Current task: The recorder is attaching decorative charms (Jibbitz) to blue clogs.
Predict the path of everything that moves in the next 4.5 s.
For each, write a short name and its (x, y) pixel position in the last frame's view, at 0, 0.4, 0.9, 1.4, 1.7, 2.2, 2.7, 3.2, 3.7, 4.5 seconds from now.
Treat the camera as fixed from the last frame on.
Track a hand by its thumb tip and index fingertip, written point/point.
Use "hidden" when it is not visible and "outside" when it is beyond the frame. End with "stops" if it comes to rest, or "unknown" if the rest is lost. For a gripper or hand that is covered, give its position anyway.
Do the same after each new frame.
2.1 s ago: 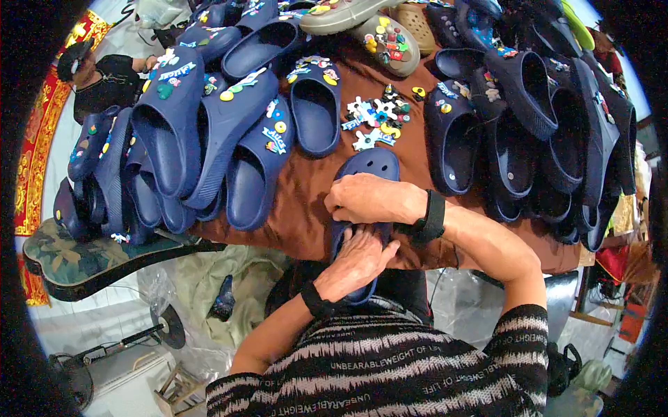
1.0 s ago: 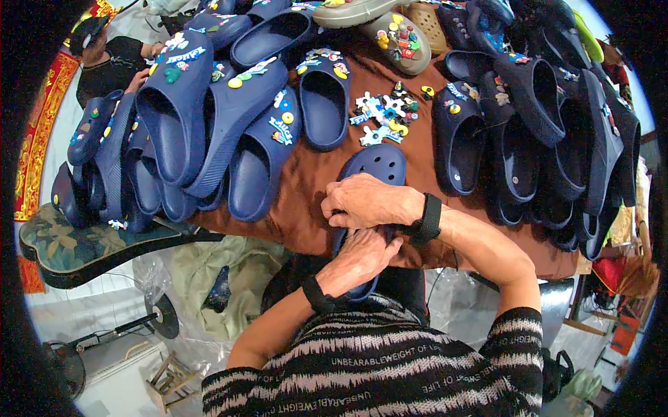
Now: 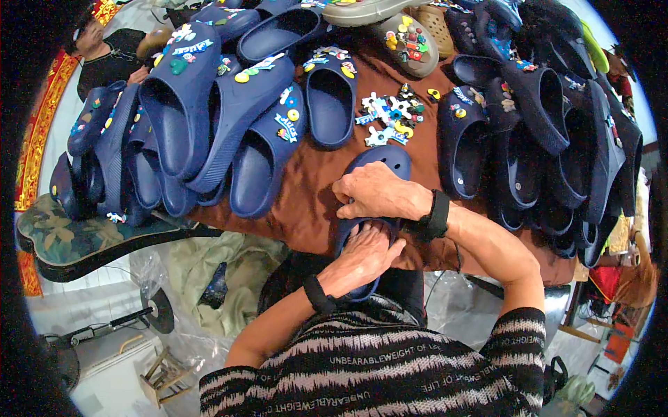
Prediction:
white rabbit charm: hidden hidden hidden hidden hidden hidden (408, 105) (397, 159) (392, 167) (405, 155)
left hand: (399, 248)/(385, 229) (397, 248)/(376, 241) (399, 248)/(379, 233) (399, 246)/(383, 231) (400, 244)/(382, 231) (385, 259)/(381, 237) (350, 237)/(346, 203) (369, 224)/(366, 193) stops
right hand: (343, 213)/(350, 201) (361, 168)/(365, 167) (390, 174)/(385, 166) (399, 216)/(401, 202) (402, 209)/(411, 199) (403, 122)/(399, 113) (409, 108)/(411, 102) (410, 169)/(408, 161) (406, 180)/(402, 171) (412, 163)/(410, 157)

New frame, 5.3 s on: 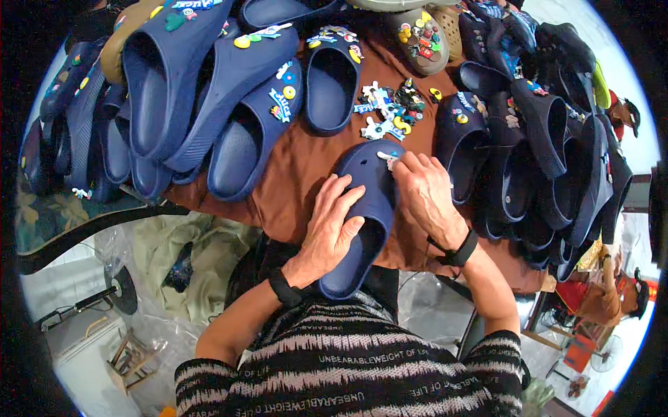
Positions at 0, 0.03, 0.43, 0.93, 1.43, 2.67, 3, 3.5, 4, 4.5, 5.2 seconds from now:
blue Alice banner charm: hidden hidden hidden hidden hidden (404, 131) (389, 178) (386, 175) (382, 177) (383, 171) (379, 178)
right hand: (402, 178)/(400, 171) (401, 177)/(400, 171) (396, 178)/(397, 172) (391, 174)/(397, 172) (393, 169)/(389, 154) (407, 141)/(412, 138) (401, 192)/(403, 183) (407, 194)/(398, 178) (401, 194)/(395, 185) (408, 193)/(394, 173) (395, 197)/(390, 188)

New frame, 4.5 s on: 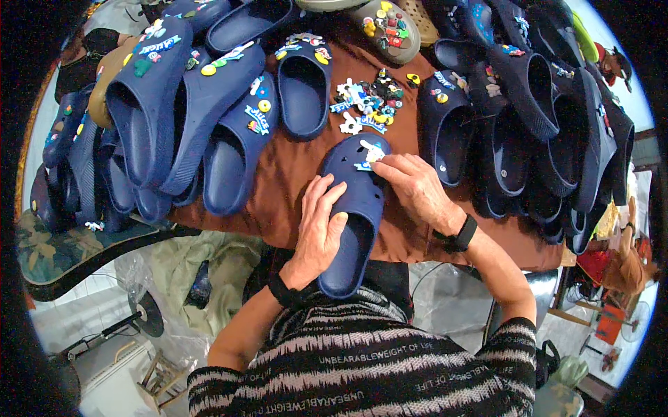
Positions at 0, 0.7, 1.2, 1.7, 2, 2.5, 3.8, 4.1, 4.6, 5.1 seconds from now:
blue Alice banner charm: (365, 167) (366, 172) (372, 162) (366, 175) (360, 167) (375, 165) (368, 169) (375, 169) (379, 168) (380, 171)
right hand: (394, 184)/(376, 166) (383, 191)/(376, 183) (382, 171)/(378, 162) (384, 178)/(377, 169) (379, 174)/(369, 162) (383, 172)/(384, 164) (391, 185)/(381, 167) (395, 162)/(389, 169) (386, 159)/(391, 175) (385, 154)/(391, 165)

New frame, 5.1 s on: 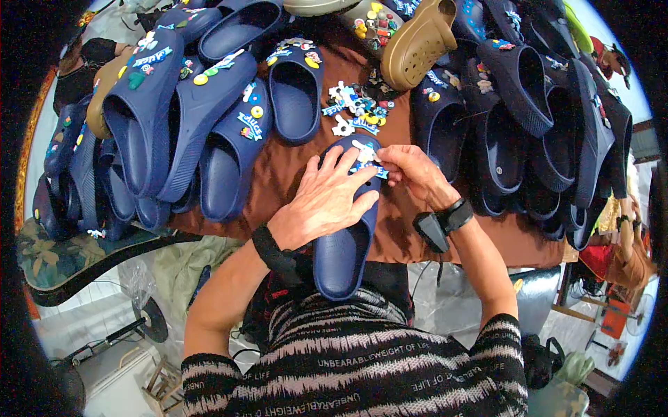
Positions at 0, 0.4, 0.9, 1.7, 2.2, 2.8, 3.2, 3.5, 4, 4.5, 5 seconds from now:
blue flower charm: hidden hidden hidden hidden (388, 113) (375, 187) (369, 194) stops
yellow round charm: hidden hidden hidden hidden hidden hidden hidden hidden hidden (371, 117) (373, 179)
left hand: (369, 196)/(369, 168) (366, 190)/(362, 163) (356, 189)/(354, 168) (342, 214)/(342, 189) stops
right hand: (378, 154)/(384, 165) (378, 160)/(385, 169) (375, 162)/(381, 170) (381, 116)/(381, 107) (388, 120)/(388, 113) (378, 197)/(383, 187) (378, 204)/(378, 192) (379, 210)/(374, 196) (386, 172)/(386, 167) (373, 122)/(375, 113) (375, 176)/(371, 178)

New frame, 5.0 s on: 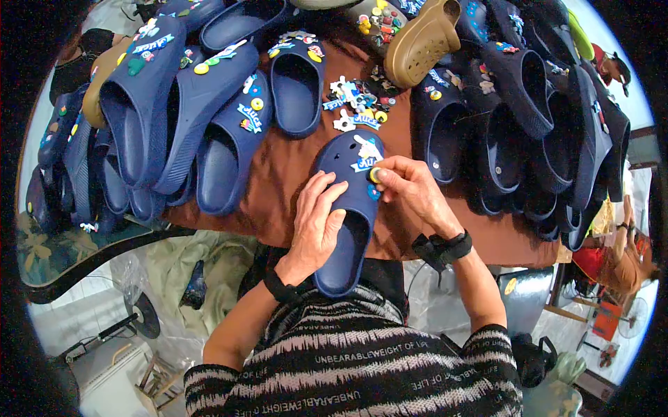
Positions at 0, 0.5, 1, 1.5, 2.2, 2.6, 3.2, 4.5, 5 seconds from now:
right hand: (378, 172)/(373, 174) (374, 175)/(382, 179) (368, 184)/(389, 171) (378, 174)/(383, 178) (380, 178)/(381, 182) (371, 193)/(379, 186) (373, 193)/(385, 188) (372, 123)/(376, 114) (374, 112)/(378, 106)

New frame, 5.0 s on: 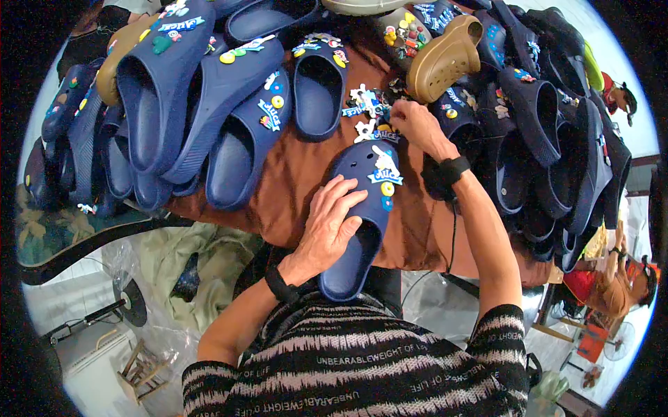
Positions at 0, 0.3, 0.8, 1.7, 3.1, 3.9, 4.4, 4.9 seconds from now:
small teal charm: hidden hidden (386, 117) (370, 155) (371, 158) (371, 149) stops
right hand: (389, 123)/(393, 117) (380, 118)/(387, 108) (389, 118)/(388, 116) (382, 160)/(375, 153) (377, 173)/(374, 161) (375, 155)/(377, 147) (378, 148)/(376, 145) (384, 159)/(381, 150)

